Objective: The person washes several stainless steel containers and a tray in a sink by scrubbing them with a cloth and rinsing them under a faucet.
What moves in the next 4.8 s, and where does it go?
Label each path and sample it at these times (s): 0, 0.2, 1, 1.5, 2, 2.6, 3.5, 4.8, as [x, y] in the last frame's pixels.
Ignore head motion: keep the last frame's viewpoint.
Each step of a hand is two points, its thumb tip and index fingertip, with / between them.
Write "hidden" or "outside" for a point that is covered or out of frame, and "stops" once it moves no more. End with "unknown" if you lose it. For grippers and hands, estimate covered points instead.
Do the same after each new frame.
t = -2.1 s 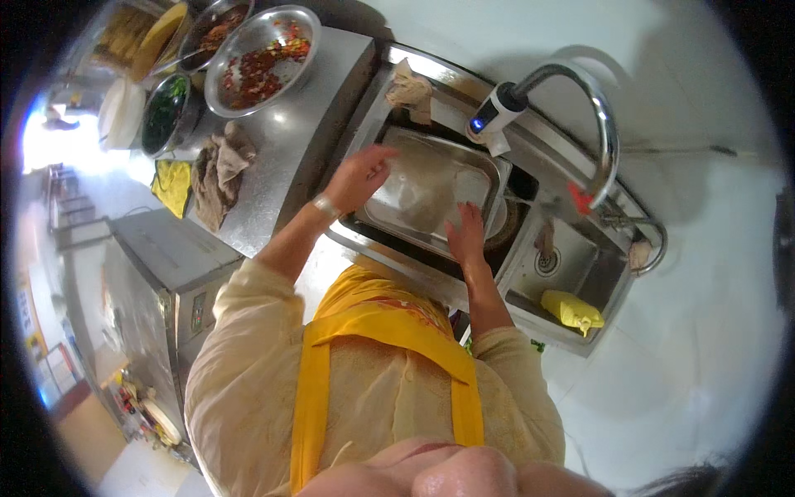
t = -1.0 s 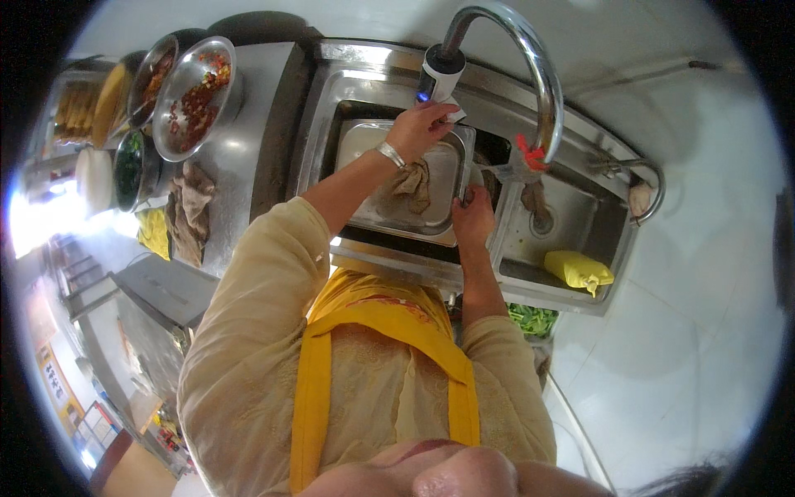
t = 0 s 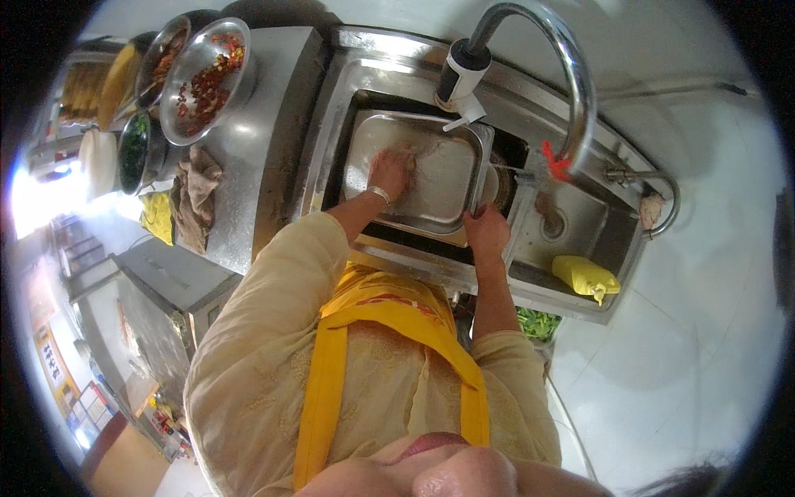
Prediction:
rectangular stainless steel pan: [417, 171] [417, 170] [419, 178] [417, 174] [413, 172] [422, 172] [414, 167] [411, 229]
beige dishcloth: [402, 168] [408, 174] [421, 124] [484, 169] [420, 224] [371, 135] [433, 232] [340, 202]
left hand: [407, 180]/[412, 152] [403, 179]/[411, 159] [441, 137]/[431, 117] [480, 187]/[487, 181] [407, 241]/[404, 239] [376, 138]/[374, 130] [444, 223]/[448, 221] [334, 206]/[343, 198]
right hand: [466, 215]/[482, 215] [465, 214]/[481, 215] [453, 224]/[479, 199] [452, 227]/[473, 199] [453, 218]/[470, 196] [457, 220]/[475, 196] [453, 216]/[466, 193] [487, 258]/[491, 263]

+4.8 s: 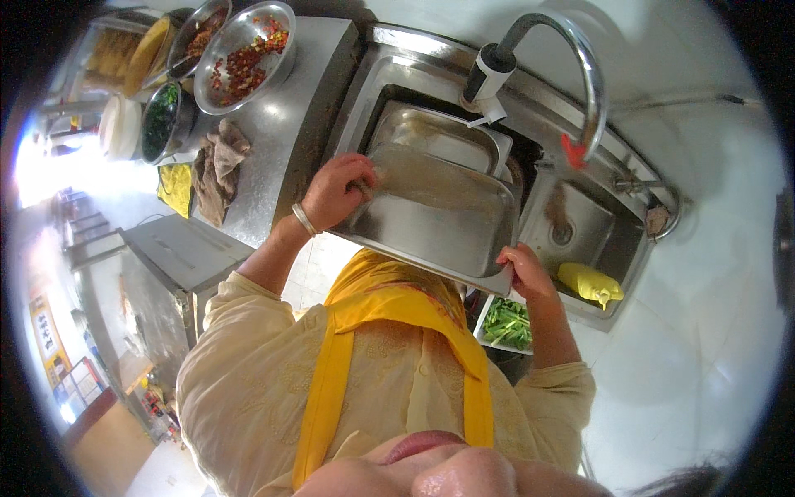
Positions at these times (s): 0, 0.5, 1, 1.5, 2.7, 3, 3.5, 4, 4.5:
rectangular stainless steel pan: [431, 217] [476, 223] [511, 196] [512, 197] [546, 213] [567, 223] [580, 250] [524, 223] [490, 210]
beige dishcloth: [366, 185] [368, 178] [465, 144] [463, 178] [391, 186] [396, 184] [403, 182] [389, 175] [483, 192]
left hand: [360, 189]/[369, 182] [361, 186]/[370, 176] [461, 152]/[475, 140] [458, 182]/[465, 175] [387, 190]/[394, 177] [391, 184]/[399, 172] [402, 171]/[402, 163] [384, 161]/[386, 150] [478, 175]/[495, 165]
right hand: [500, 252]/[503, 258] [542, 258]/[542, 254] [571, 240]/[577, 216] [563, 244]/[573, 217] [599, 264]/[617, 224] [618, 285]/[638, 247] [619, 316]/[623, 314] [534, 291]/[538, 296] [513, 270]/[515, 264]

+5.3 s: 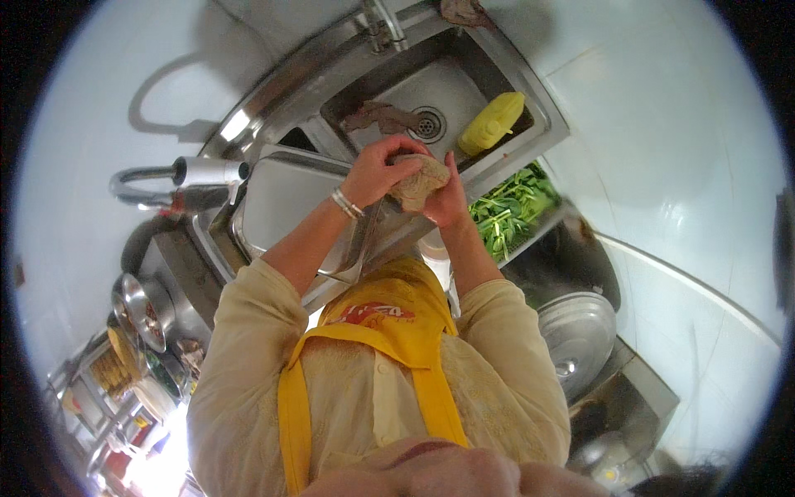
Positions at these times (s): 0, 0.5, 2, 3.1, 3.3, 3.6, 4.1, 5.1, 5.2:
rectangular stainless steel pan: [296, 209] [296, 209] [296, 209] [296, 209] [296, 209] [296, 209] [296, 209] [330, 196] [330, 195]
beige dishcloth: [417, 181] [506, 161] [364, 171] hidden hidden hidden [274, 201] [262, 200] [262, 198]
white faucet lever: [233, 181] [233, 181] [233, 181] [233, 181] [233, 181] [233, 181] [233, 181] [246, 171] [245, 170]
left hand: [417, 161]/[420, 151] [492, 117]/[487, 104] [342, 150]/[364, 135] [279, 197]/[265, 178] [291, 212]/[269, 191] [267, 198]/[254, 180] [256, 195]/[261, 188] [243, 182]/[252, 186] [244, 182]/[253, 186]
right hand: [453, 151]/[413, 143] [529, 163]/[514, 148] [384, 148]/[365, 140] [276, 198]/[271, 193] [283, 185]/[282, 179] [273, 204]/[271, 196] [276, 212]/[273, 198] [401, 169]/[402, 172] [400, 166]/[399, 168]

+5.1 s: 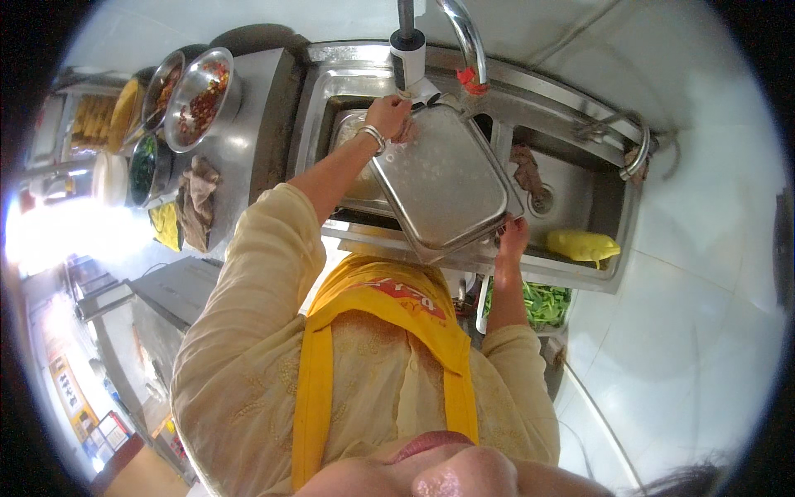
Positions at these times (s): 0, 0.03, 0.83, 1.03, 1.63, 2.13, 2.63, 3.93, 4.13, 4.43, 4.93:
rectangular stainless steel pan: [441, 178] [444, 178] [458, 196] [458, 197] [436, 178] [449, 190] [437, 185] [449, 186] [449, 187] [436, 179] [456, 201]
beige dishcloth: [405, 129] [406, 127] [429, 117] [431, 112] [495, 193] hidden hidden hidden hidden hidden [463, 160]
left hand: [410, 101]/[407, 110] [410, 101]/[408, 110] [429, 89]/[424, 98] [441, 112]/[430, 101] [492, 197]/[507, 171] [411, 142]/[407, 117] [481, 186]/[491, 167] [400, 206]/[406, 180] [395, 177]/[390, 152] [476, 234]/[497, 215] [461, 158]/[473, 142]
right hand: [511, 215]/[509, 217] [515, 213]/[512, 213] [540, 195]/[525, 194] [535, 197]/[521, 195] [517, 189]/[504, 188] [528, 189]/[511, 193] [521, 190]/[505, 192] [525, 175]/[508, 179] [522, 170]/[508, 174] [523, 174]/[508, 175] [532, 183]/[514, 185]

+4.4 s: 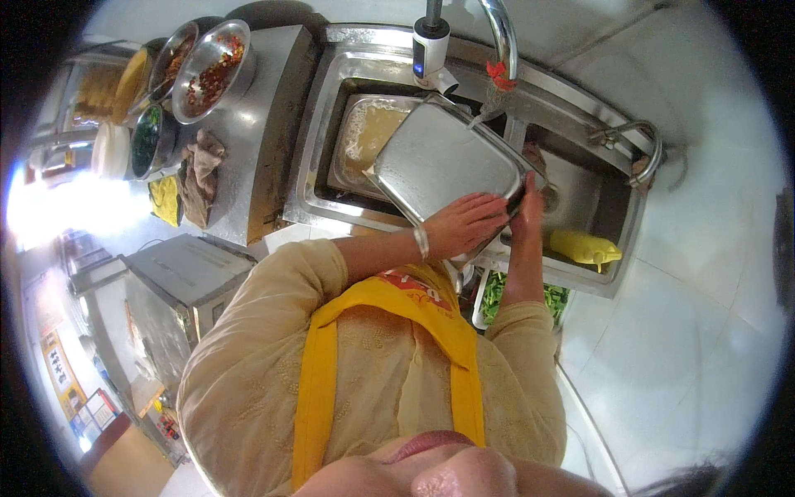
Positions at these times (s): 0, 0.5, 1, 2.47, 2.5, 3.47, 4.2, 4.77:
rectangular stainless steel pan: [447, 169] [465, 193] [490, 183] [564, 203] stops
rectangular stainless steel pan: [370, 137] [370, 137] [370, 137] [370, 137] [370, 137] [400, 145] [406, 142] [410, 150]
beige dishcloth: hidden [478, 152] [423, 138] [379, 166] [380, 167] [386, 167] [383, 123] [362, 163]
left hand: [485, 227]/[508, 210] [477, 150]/[490, 135] [424, 138]/[425, 118] [375, 175]/[381, 155] [375, 175]/[381, 156] [417, 113]/[430, 88] [383, 133]/[382, 108] [362, 165]/[360, 161]
right hand: [535, 172]/[518, 172] [543, 182]/[524, 182] [571, 197]/[555, 188] [521, 243]/[518, 234] [521, 243]/[518, 233] [453, 171]/[468, 164] [473, 180]/[485, 181] [473, 180]/[486, 181]

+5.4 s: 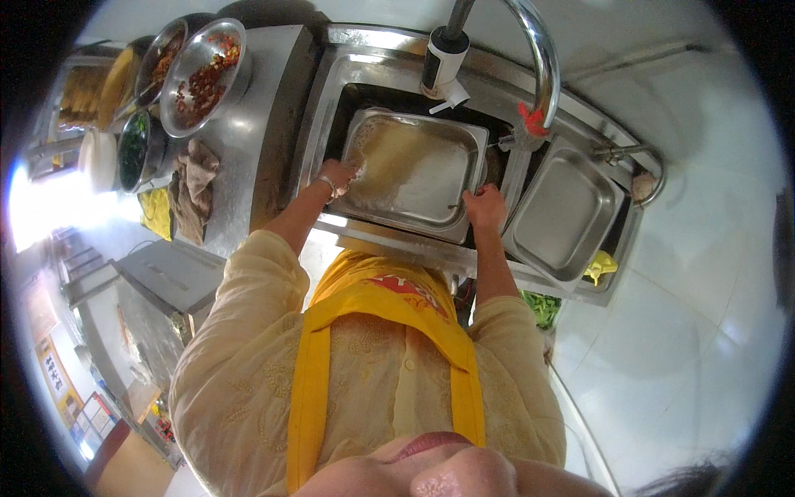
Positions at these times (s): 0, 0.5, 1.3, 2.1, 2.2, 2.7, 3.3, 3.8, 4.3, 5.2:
beige dishcloth: [353, 169] [351, 167] [391, 131] [429, 222] [426, 219] [385, 156] [368, 123] [398, 120] [451, 162] [355, 187]
left hand: [342, 186]/[354, 171] [350, 174]/[351, 166] [385, 122]/[383, 120] [435, 224]/[441, 224] [424, 226]/[428, 227] [385, 167]/[382, 150] [354, 107]/[358, 105] [397, 112]/[397, 105] [479, 179]/[482, 168] [349, 212]/[350, 211]
right hand: [468, 193]/[482, 196] [463, 194]/[470, 189] [443, 215]/[465, 187] [448, 196]/[469, 182] [443, 200]/[467, 179] [445, 211]/[467, 184] [447, 222]/[464, 193] [445, 231]/[468, 204] [439, 229]/[453, 200] [449, 218]/[473, 197]

